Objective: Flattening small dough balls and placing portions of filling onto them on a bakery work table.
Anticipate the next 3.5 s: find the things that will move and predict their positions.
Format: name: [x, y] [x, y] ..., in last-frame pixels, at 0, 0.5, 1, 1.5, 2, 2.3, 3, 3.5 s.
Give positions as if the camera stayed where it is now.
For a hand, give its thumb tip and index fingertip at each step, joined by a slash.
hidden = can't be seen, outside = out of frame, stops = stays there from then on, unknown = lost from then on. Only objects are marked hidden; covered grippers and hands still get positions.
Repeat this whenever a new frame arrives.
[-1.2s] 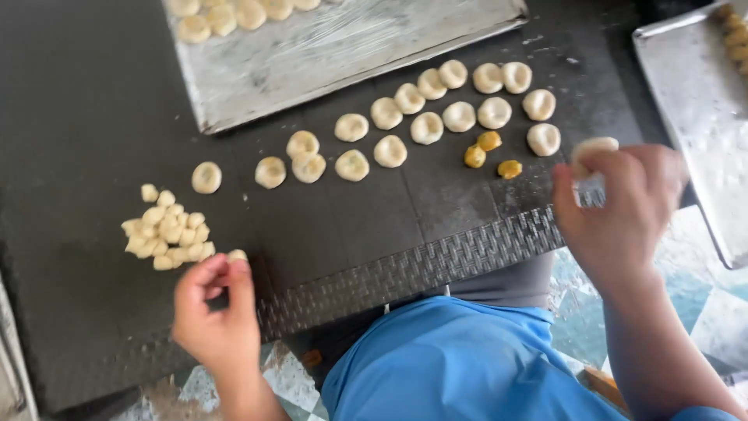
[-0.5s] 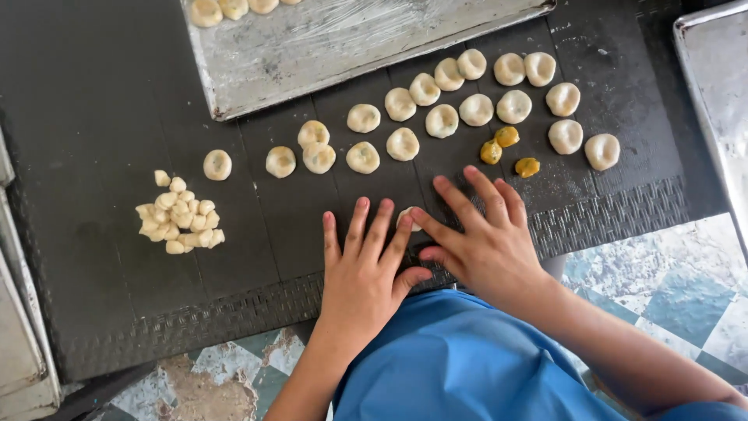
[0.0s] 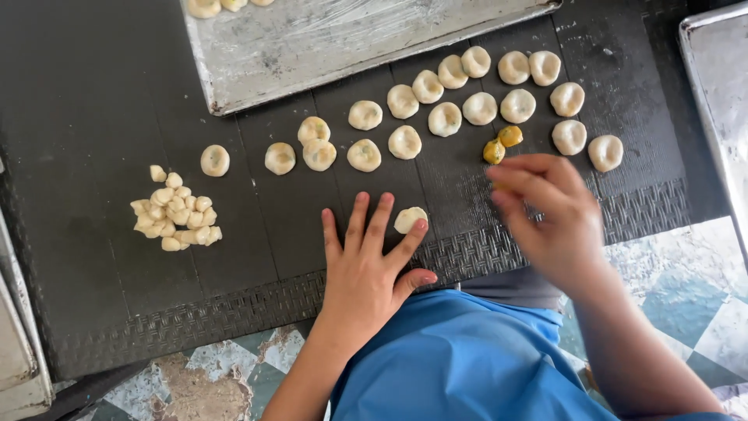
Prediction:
small pale dough piece: [410, 220] [411, 223] [413, 233] [401, 235] [397, 230] [400, 246] [397, 243] [529, 172]
yellow filling portion: [470, 197] [412, 224] [419, 247] [405, 237] hidden hidden hidden hidden
small pale dough piece: [213, 235] [213, 235] [213, 235] [213, 235] [213, 235] [213, 235] [200, 236] [256, 250]
left hand: [437, 278]/[428, 220] [409, 223]/[409, 221] [409, 244]/[405, 222] [401, 235]/[389, 221] [401, 237]/[393, 212] [383, 248]/[389, 234] [205, 239]/[188, 234] [257, 257]/[257, 253]
right hand: [501, 191]/[491, 175] [427, 232]/[420, 229] [417, 238]/[416, 218] [397, 257]/[391, 225] [399, 233]/[403, 215] [407, 248]/[394, 211] [412, 237]/[406, 232] [421, 254]/[410, 230]

